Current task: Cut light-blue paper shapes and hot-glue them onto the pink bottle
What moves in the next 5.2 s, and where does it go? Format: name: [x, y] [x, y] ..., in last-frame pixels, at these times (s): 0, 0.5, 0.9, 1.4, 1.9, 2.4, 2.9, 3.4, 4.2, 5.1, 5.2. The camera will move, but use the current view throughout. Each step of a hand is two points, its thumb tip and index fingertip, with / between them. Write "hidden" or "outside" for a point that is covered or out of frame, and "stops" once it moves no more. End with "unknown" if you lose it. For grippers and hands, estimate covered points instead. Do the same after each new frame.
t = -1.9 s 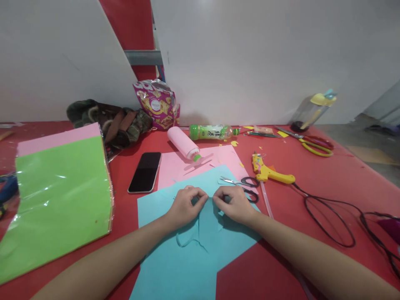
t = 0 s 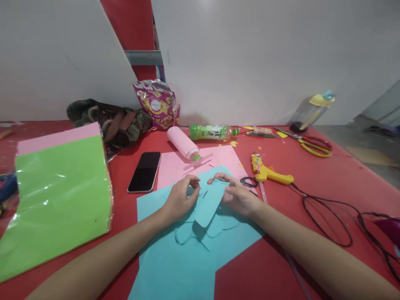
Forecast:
light-blue paper cutout: [210, 203] [218, 193] [214, 204] [220, 207] [223, 207] [222, 208] [225, 209] [224, 211] [217, 209] stops
light-blue paper cutout: [196, 208] [198, 206] [200, 202] [200, 207] [193, 202] [195, 202] [194, 201] [193, 199] [191, 204] [188, 199] [188, 197]
yellow hot glue gun: [265, 172] [265, 172] [265, 172] [265, 172] [265, 172] [265, 172] [265, 172] [265, 172] [261, 173] [251, 176] [250, 174]
left hand: [199, 188]/[200, 183] [196, 193]/[196, 196] [193, 188]/[195, 188] [202, 187]/[193, 189] [199, 191]/[191, 194] [203, 197]/[197, 196] [201, 195]/[196, 194] [201, 190]/[192, 194] [200, 191]/[195, 191] [191, 180]/[186, 186] [192, 178]/[187, 183]
right hand: [225, 188]/[218, 178] [230, 176]/[223, 171] [225, 186]/[221, 175] [221, 185]/[218, 180] [221, 190]/[218, 178] [214, 189]/[214, 182] [214, 186]/[215, 188] [215, 192]/[212, 188] [277, 180]/[271, 170] [244, 191]/[240, 192] [246, 187]/[247, 197]

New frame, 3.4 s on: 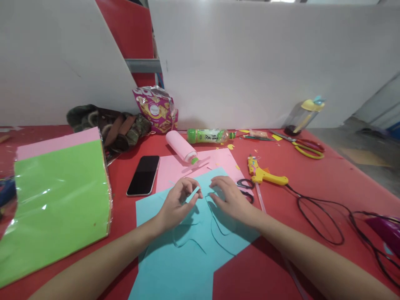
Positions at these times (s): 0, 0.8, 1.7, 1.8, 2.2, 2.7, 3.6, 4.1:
light-blue paper cutout: [191, 201] [189, 205] [186, 201] [185, 199] [183, 195] [184, 194] [188, 193] [188, 194]
yellow hot glue gun: [261, 175] [257, 175] [244, 179] [244, 176] [239, 185] [238, 189] [239, 199] [239, 199]
left hand: [198, 192]/[190, 196] [197, 193]/[192, 193] [189, 183]/[184, 188] [189, 181]/[185, 186] [191, 184]/[187, 189] [192, 192]/[187, 190] [198, 197]/[189, 192] [196, 199]/[187, 187]
right hand: [212, 194]/[209, 190] [271, 181]/[265, 172] [239, 193]/[235, 194] [241, 189]/[242, 198] [237, 198]/[231, 200] [236, 203]/[228, 202] [234, 218]/[231, 214] [234, 219]/[234, 215]

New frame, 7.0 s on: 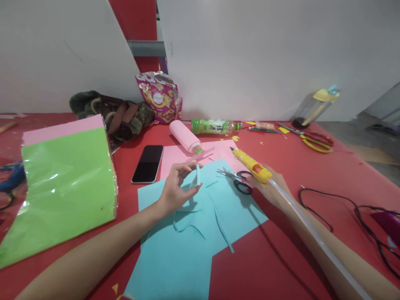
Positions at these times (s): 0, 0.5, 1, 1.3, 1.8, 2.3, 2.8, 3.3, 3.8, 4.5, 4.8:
light-blue paper cutout: [218, 197] [218, 197] [218, 197] [218, 198] [213, 184] [220, 190] [215, 188] [202, 193] [202, 196] [211, 202] [210, 200]
light-blue paper cutout: [193, 180] [195, 182] [195, 183] [195, 183] [195, 183] [196, 186] [197, 186] [197, 188] stops
left hand: [200, 184]/[191, 173] [202, 187]/[193, 175] [203, 188]/[195, 177] [202, 187]/[195, 177] [202, 186]/[194, 177] [205, 189]/[197, 180] stops

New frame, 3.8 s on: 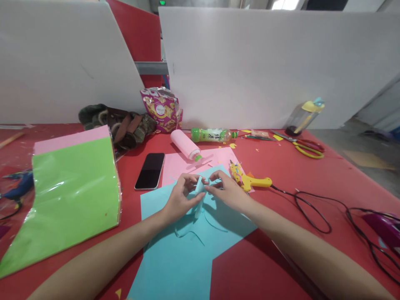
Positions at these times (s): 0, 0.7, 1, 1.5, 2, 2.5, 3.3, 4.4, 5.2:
light-blue paper cutout: [201, 199] [210, 204] [209, 202] [211, 197] [204, 194] stops
left hand: [204, 193]/[196, 184] [204, 194]/[195, 185] [204, 194]/[195, 185] [204, 195]/[195, 184] [205, 194]/[195, 183] [207, 200]/[197, 187] stops
right hand: [205, 186]/[210, 181] [214, 190]/[215, 193] [209, 188]/[214, 191] [209, 187]/[212, 185] [206, 193]/[211, 186] [204, 196]/[206, 190] [203, 198]/[205, 191] [204, 199]/[203, 190] [206, 198]/[201, 182]

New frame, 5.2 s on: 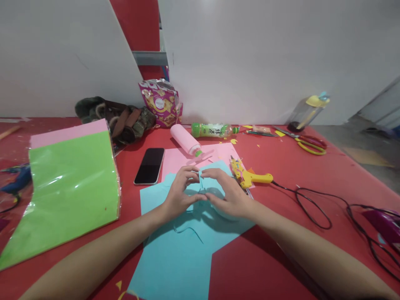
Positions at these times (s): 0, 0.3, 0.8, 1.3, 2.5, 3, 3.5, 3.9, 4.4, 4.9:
light-blue paper cutout: [202, 189] [202, 190] [202, 190] [201, 197] [200, 193] [201, 193] [201, 194] [202, 194] [206, 204] [206, 207]
light-blue paper cutout: [198, 188] [197, 189] [198, 189] [197, 196] [196, 194] [197, 194] [197, 195] [198, 195] [202, 204] [203, 207]
left hand: [207, 198]/[198, 183] [207, 196]/[200, 181] [202, 186]/[201, 180] [195, 182]/[200, 181] [195, 185]/[199, 185] [195, 185]/[201, 185] [196, 185]/[200, 187] [196, 185]/[200, 188] [197, 189]/[205, 189] [202, 192]/[206, 194]
right hand: [207, 193]/[202, 177] [206, 191]/[203, 176] [205, 192]/[200, 177] [208, 186]/[202, 180] [207, 183]/[212, 183] [209, 182]/[213, 184] [208, 182]/[214, 185] [208, 182]/[214, 184] [211, 190]/[210, 193] [213, 192]/[212, 196]

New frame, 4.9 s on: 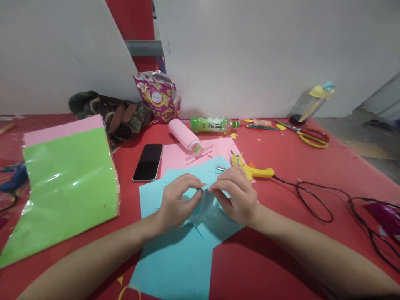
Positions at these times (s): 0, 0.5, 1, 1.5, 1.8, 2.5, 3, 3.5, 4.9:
light-blue paper cutout: [206, 203] [206, 204] [207, 209] [207, 210] [208, 202] [207, 192] [204, 196] [203, 194] [204, 182]
light-blue paper cutout: [202, 203] [202, 204] [203, 208] [203, 209] [205, 202] [202, 196] [201, 198] [200, 195] [197, 187]
left hand: [201, 187]/[206, 189] [201, 188]/[206, 191] [201, 189]/[206, 192] [202, 190]/[205, 194] [200, 189]/[204, 193] [201, 191]/[208, 192] [198, 187]/[208, 185] [195, 184]/[207, 185] [204, 181]/[201, 182]
right hand: [213, 187]/[211, 191] [215, 188]/[211, 193] [217, 190]/[210, 194] [220, 192]/[207, 196] [218, 190]/[214, 192] [214, 183]/[216, 181] [209, 183]/[212, 182] [210, 181]/[216, 181] [212, 180]/[219, 182]

